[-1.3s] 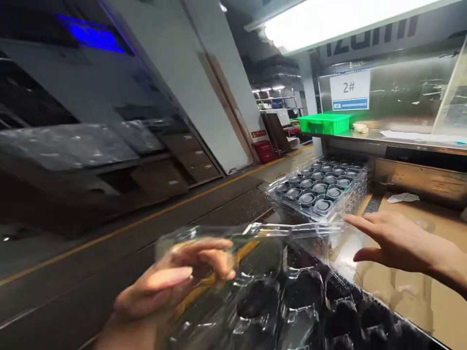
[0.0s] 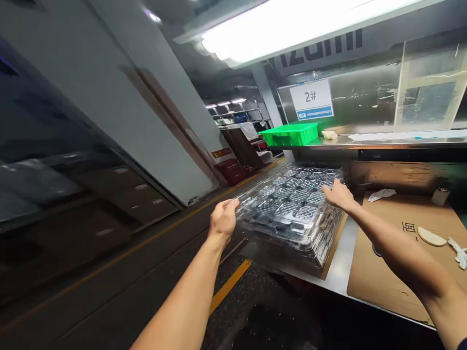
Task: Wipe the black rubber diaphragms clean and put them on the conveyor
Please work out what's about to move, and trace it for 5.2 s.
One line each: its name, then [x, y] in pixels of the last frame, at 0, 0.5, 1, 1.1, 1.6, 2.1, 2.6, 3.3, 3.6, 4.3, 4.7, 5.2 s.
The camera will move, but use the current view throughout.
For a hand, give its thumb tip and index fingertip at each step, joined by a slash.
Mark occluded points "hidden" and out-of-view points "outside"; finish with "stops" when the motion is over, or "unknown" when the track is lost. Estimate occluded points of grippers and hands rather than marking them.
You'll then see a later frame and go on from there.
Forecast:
clear plastic tray: [288, 199] [288, 199] [302, 184] stops
black rubber diaphragm: hidden hidden hidden hidden outside outside outside [437, 214] [425, 214] [414, 227] [419, 223] [411, 289]
small white cloth: [459, 253] [459, 253] [449, 249] [447, 248] [438, 245] hidden hidden [462, 232] [435, 228] [464, 233] [460, 239] [441, 186]
right hand: [324, 186]/[332, 187] [320, 189]/[328, 190] [428, 225]/[425, 224] [438, 239]/[439, 230] [434, 247]/[428, 242] [460, 296]/[450, 283] [456, 300]/[447, 289] [454, 234]/[447, 231] [427, 229]/[420, 229] [456, 229]/[453, 234] [456, 232]/[451, 239] [440, 185]/[440, 188]

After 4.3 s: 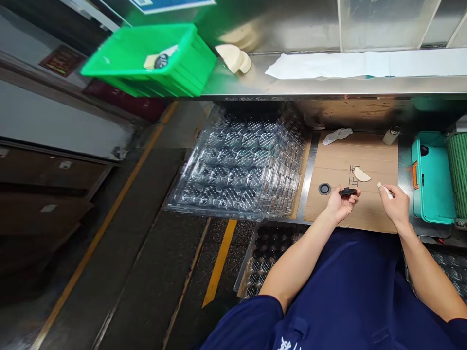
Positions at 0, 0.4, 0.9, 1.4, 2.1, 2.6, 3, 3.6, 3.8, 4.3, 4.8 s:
black rubber diaphragm: [348, 193] [349, 195] [338, 230] [333, 220] [344, 213] [353, 227] [353, 226] [349, 223] [347, 224] [346, 217] [336, 204]
small white cloth: [385, 191] [384, 189] [397, 126] [392, 128] [355, 201] [358, 219] [360, 217] [362, 212] [357, 215] [377, 196] [386, 199]
left hand: [340, 185]/[355, 187] [344, 181]/[359, 192] [333, 217]/[342, 223] [327, 210]/[335, 214] [341, 202]/[354, 212] [352, 212]/[361, 232] [352, 214]/[361, 232] [344, 215]/[357, 220] [343, 215]/[356, 222] [340, 208]/[352, 210] [334, 197]/[341, 197]
right hand: [381, 188]/[380, 187] [383, 185]/[381, 186] [397, 128]/[396, 129] [393, 128]/[395, 132] [353, 206]/[351, 208] [358, 221]/[358, 224] [358, 222]/[358, 226] [360, 214]/[358, 216] [356, 217]/[355, 220] [375, 195]/[374, 195] [355, 177]/[357, 171]

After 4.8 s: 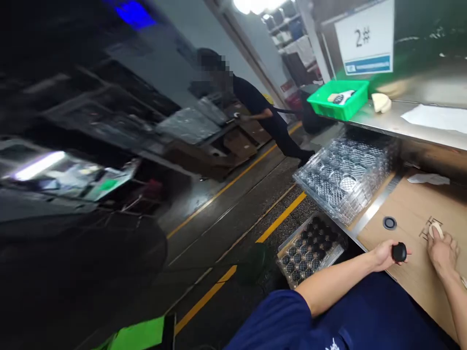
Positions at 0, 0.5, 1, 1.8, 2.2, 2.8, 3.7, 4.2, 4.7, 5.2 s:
black rubber diaphragm: [399, 253] [399, 237] [407, 246] [405, 249] [403, 253] [415, 248] [409, 246] [411, 252] [411, 247] [406, 243]
cream half-round sponge: [436, 229] [406, 233] [440, 243] [412, 258] [416, 253] [433, 268] [430, 273] [430, 273] [430, 273] [430, 259]
small white cloth: [463, 282] [463, 282] [463, 282] [463, 282] [463, 282] [463, 282] outside [421, 261] [443, 280] [460, 296]
left hand: [398, 242]/[405, 247] [400, 230]/[410, 236] [404, 235]/[414, 239] [405, 242]/[416, 249] [404, 243]/[415, 247] [427, 261]/[416, 228] [404, 230]/[425, 244] [409, 241]/[421, 249] [425, 266]/[409, 223] [410, 245]/[411, 243]
right hand: [430, 235]/[433, 229] [402, 244]/[400, 239] [426, 248]/[431, 239] [413, 255]/[410, 250] [411, 251]/[413, 247] [429, 269]/[431, 265] outside [419, 258]/[418, 251] [443, 276]/[453, 269] [428, 272]/[432, 262]

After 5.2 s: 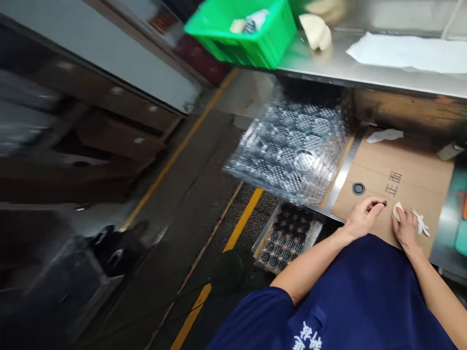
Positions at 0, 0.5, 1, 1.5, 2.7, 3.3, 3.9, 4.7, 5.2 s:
black rubber diaphragm: [378, 204] [369, 197] [374, 178] [379, 162] stops
black rubber diaphragm: hidden hidden outside outside [378, 224] [383, 229] [388, 215] [395, 193] [391, 185]
cream half-round sponge: [398, 210] [397, 214] [392, 215] [383, 214] [394, 211] stops
small white cloth: [421, 224] [421, 224] [421, 224] [421, 224] [392, 225] [393, 228] [401, 214] [406, 202] [409, 201]
left hand: [382, 206]/[383, 202] [371, 195]/[369, 189] unknown
right hand: [395, 218]/[397, 209] [392, 218]/[394, 210] [382, 221]/[385, 212] [379, 220]/[382, 213] [387, 223]/[385, 224] [389, 228]/[387, 229] [396, 216]/[393, 218] [402, 196]/[399, 194] [407, 195]/[404, 193]

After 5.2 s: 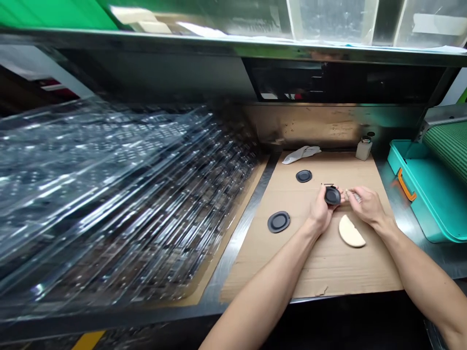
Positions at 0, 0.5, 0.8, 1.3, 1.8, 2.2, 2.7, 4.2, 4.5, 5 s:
black rubber diaphragm: [333, 196] [317, 191] [315, 190] [321, 191] [323, 190] [324, 192] [330, 192] [276, 219] [283, 221] hidden
black rubber diaphragm: outside outside outside outside outside outside outside outside outside [416, 194]
cream half-round sponge: [351, 231] [351, 231] [351, 231] [339, 184] [334, 184] [332, 186] [348, 194] [339, 192] [339, 194] hidden
small white cloth: [353, 195] [373, 187] [376, 194] [381, 208] stops
left hand: [324, 184]/[337, 188] [307, 185]/[323, 181] [305, 181]/[322, 182] [316, 184]/[325, 180] [320, 183]/[330, 182] [323, 184]/[333, 183] [347, 199]/[322, 166] [285, 216]/[278, 210] [283, 214]/[275, 211] [418, 195]/[411, 185]
right hand: [350, 193]/[348, 193] [371, 189]/[370, 185] [348, 209]/[349, 197] [335, 193]/[336, 188] [327, 198]/[324, 196] [331, 197]/[328, 194] [346, 197]/[342, 189] [336, 198]/[335, 198] [335, 200]/[335, 199] unknown

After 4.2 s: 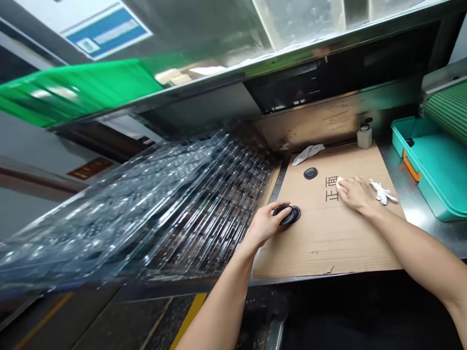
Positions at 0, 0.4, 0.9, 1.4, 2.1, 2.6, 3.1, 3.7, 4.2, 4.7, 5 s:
black rubber diaphragm: [283, 212] [293, 214] hidden hidden [287, 214] stops
black rubber diaphragm: hidden [420, 171] [417, 173] [397, 155] [327, 182] [332, 183] [335, 183] [344, 191] [341, 180] [335, 181] [340, 186]
small white cloth: [382, 193] [382, 193] [382, 193] [382, 193] [381, 196] [350, 185] [345, 187] [342, 182] [345, 176] [350, 179] [339, 179]
left hand: [293, 209]/[289, 205] [294, 208]/[289, 207] [423, 173]/[416, 163] [412, 153]/[404, 158] [325, 176]/[322, 173] [321, 178]/[327, 174] [323, 177]/[331, 174] [336, 176]/[342, 181] [340, 179]/[335, 169] [327, 172]/[319, 163] [329, 173]/[338, 177]

